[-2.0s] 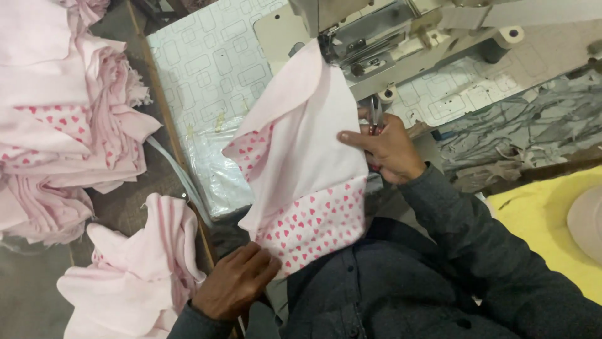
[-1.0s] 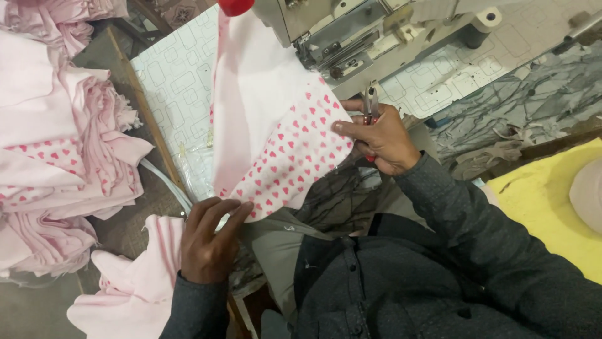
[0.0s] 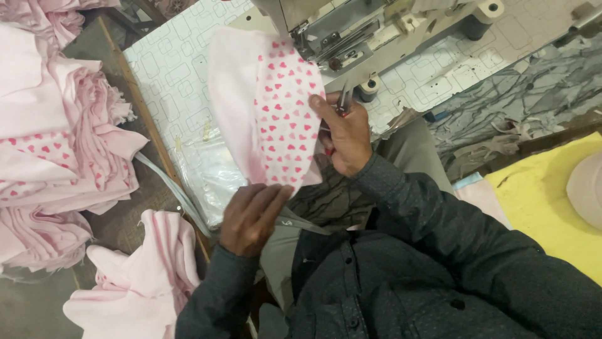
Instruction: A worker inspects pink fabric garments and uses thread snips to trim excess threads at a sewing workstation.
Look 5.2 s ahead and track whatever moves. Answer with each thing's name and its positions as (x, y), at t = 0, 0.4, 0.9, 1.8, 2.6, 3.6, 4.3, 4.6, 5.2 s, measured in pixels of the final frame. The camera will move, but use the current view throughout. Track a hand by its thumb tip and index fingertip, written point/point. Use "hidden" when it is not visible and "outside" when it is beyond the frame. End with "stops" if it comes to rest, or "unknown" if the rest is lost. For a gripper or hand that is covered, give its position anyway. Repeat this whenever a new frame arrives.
pink heart-print baby garment: (271, 108) (276, 109) (263, 92) (284, 140) (287, 151) (324, 142) (293, 119) (285, 104) (301, 117)
red-handled thread snips: (340, 108) (362, 92) (354, 79) hidden hidden (382, 81) (361, 90) (369, 95) (390, 108)
left hand: (275, 195)/(287, 190) (330, 162)/(341, 150) (324, 126)/(313, 119) (299, 222)/(303, 216) (325, 235)/(318, 234) (313, 105)/(312, 78) (255, 23)/(254, 27) (256, 68)/(259, 77) (302, 135)/(320, 118)
right hand: (311, 99)/(317, 106) (323, 89)/(333, 88) (321, 76)/(348, 80) (319, 154)/(311, 140) (352, 132)/(354, 120) (348, 93)/(346, 92) (330, 92)/(333, 96) (321, 123)/(353, 99) (362, 127)/(354, 115)

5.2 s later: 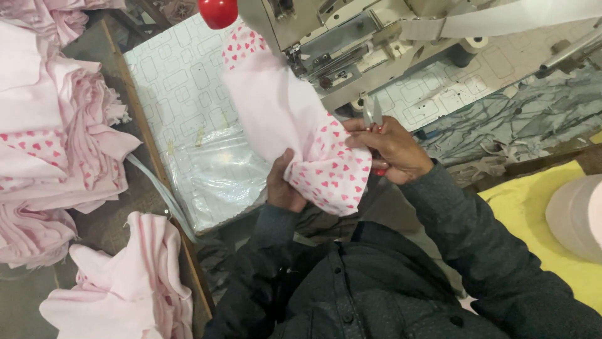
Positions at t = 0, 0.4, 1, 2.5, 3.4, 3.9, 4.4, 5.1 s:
pink heart-print baby garment: (292, 127) (295, 105) (277, 94) (259, 69) (204, 33) stops
pink heart-print baby garment: (33, 122) (33, 122) (33, 122) (33, 122) (33, 122) outside (82, 206) (277, 204)
red-handled thread snips: (373, 125) (376, 121) (326, 136) (336, 118) (304, 197) (315, 196) (318, 192) (352, 135)
left hand: (291, 144)/(310, 130) (305, 93)/(256, 71) (253, 123)/(242, 97) (282, 100)/(289, 83) (82, 158)/(64, 122) outside unknown
right hand: (346, 141)/(340, 129) (340, 127)/(343, 115) (295, 132)/(305, 129) (303, 112)/(303, 113) (287, 202)/(284, 200) (298, 206)/(296, 207) (291, 196)/(288, 189) (317, 147)/(320, 141)

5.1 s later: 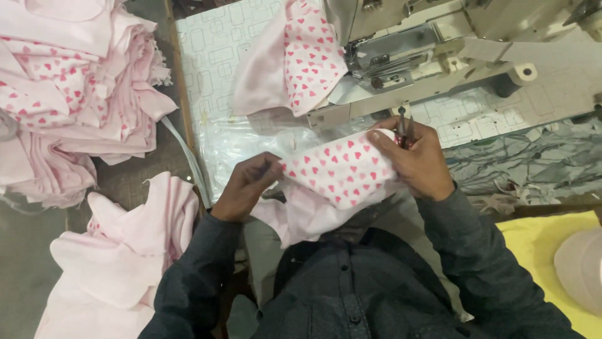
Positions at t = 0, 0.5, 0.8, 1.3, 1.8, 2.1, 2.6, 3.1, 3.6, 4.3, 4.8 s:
pink heart-print baby garment: (292, 61) (292, 61) (292, 61) (292, 61) (292, 61) (292, 61) (292, 61) (292, 61) (292, 61) (237, 79) (206, 135)
pink heart-print baby garment: (329, 184) (302, 122) (309, 116) (304, 116) (300, 113) (306, 108) (304, 120) (302, 115) (304, 127) (320, 127) (315, 122)
red-handled thread snips: (404, 135) (404, 130) (393, 118) (407, 113) (403, 111) (396, 108) (350, 152) (343, 150) (385, 128) (394, 124) (349, 142)
left hand: (282, 170)/(290, 168) (340, 53)/(333, 48) (345, 63)/(333, 62) (358, 80)/(353, 70) (348, 79)/(349, 60) (337, 55)/(335, 42) (347, 108)/(364, 76) (341, 122)/(368, 78) (344, 129)/(348, 75) (253, 151)/(239, 140) (260, 141)/(256, 134)
right hand: (367, 141)/(369, 136) (371, 132)/(381, 131) (365, 114)/(368, 109) (382, 106)/(381, 107) (379, 101)/(377, 105) (372, 104)/(371, 102) (324, 145)/(336, 152) (321, 139)/(326, 155) (367, 119)/(369, 118) (373, 130)/(386, 119) (337, 145)/(330, 124)

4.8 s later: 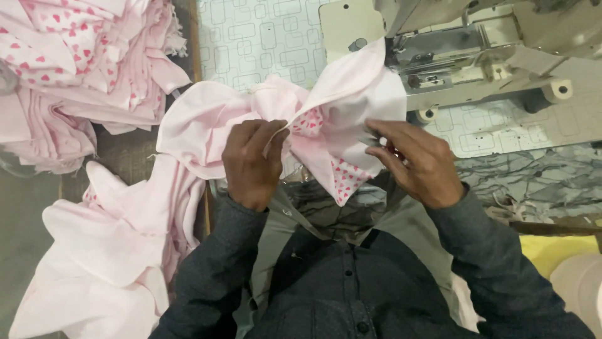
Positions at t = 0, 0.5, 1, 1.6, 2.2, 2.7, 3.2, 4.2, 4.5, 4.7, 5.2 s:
pink heart-print baby garment: (226, 118) (210, 127) (199, 134) (195, 134) (200, 137) (211, 170) (184, 166) (28, 338) outside outside (88, 263)
pink heart-print baby garment: (343, 118) (351, 108) stops
red-handled thread snips: (386, 145) (331, 128) (311, 134) (308, 143) (291, 151) (234, 150) (192, 149) hidden hidden (152, 249) (210, 253)
left hand: (287, 132)/(284, 124) (300, 147)/(308, 144) (298, 149)/(304, 146) (278, 146)/(273, 135) (297, 159)/(290, 148) (224, 167)/(223, 194) (230, 187)/(257, 195) (58, 324)/(88, 305) outside outside/(112, 327) (89, 212)/(65, 217)
right hand: (371, 147)/(369, 123) (336, 124)/(332, 122) (322, 129)/(316, 131) (301, 153)/(303, 130) (293, 162)/(295, 146) (224, 104)/(210, 107) (207, 156)/(192, 145) unknown

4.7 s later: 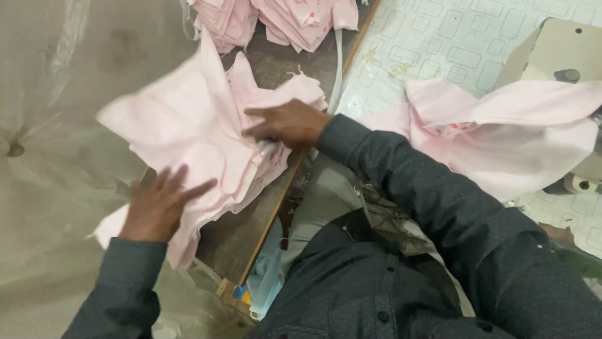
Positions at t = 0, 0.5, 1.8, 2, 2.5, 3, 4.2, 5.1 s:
pink heart-print baby garment: (183, 127) (242, 121) (454, 120) stops
pink heart-print baby garment: (494, 132) (494, 132) (513, 143) (540, 163) (571, 164) (591, 150) outside outside
red-handled thread snips: (268, 144) (317, 175) outside outside (595, 212) (601, 216) (579, 184) outside
left hand: (166, 208)/(210, 182) (238, 87)/(220, 81) (418, 140)/(426, 136) (404, 186)/(404, 183) (406, 193)/(411, 191) (429, 172)/(451, 180) (455, 143)/(480, 153) (592, 174)/(600, 174)
right hand: (275, 139)/(248, 131) (327, 167)/(306, 168) (579, 156)/(575, 156) (571, 171)/(573, 164) (563, 199)/(563, 174) (570, 200)/(580, 176) (593, 150)/(573, 160) outside

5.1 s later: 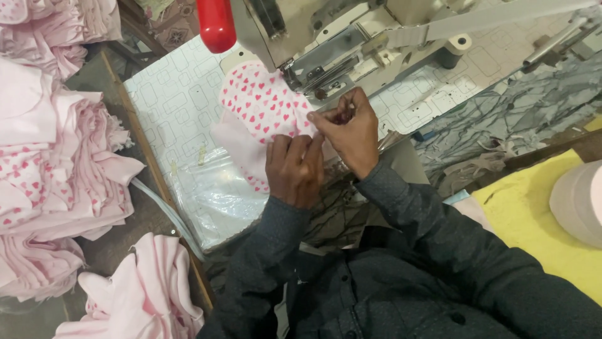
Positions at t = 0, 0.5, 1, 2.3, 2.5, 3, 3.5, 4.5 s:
pink heart-print baby garment: (263, 118) (267, 130) (268, 174) (314, 159) (301, 147) (278, 135) (276, 136) (288, 144)
red-handled thread snips: (344, 115) (343, 127) hidden (365, 108) (363, 111) (350, 111) (312, 152) (370, 119)
left hand: (318, 140)/(321, 135) (300, 197)/(289, 188) (331, 249)/(303, 262) (306, 131)/(298, 110) (286, 118)/(283, 102) (234, 65)/(221, 53) (303, 186)/(286, 171) (287, 170)/(294, 153)
right hand: (307, 113)/(338, 113) (337, 122)/(347, 119) (285, 185)/(277, 175) (336, 126)/(336, 124) (336, 130)/(339, 123) (322, 115)/(321, 114) (301, 157)/(315, 138) (345, 131)/(345, 129)

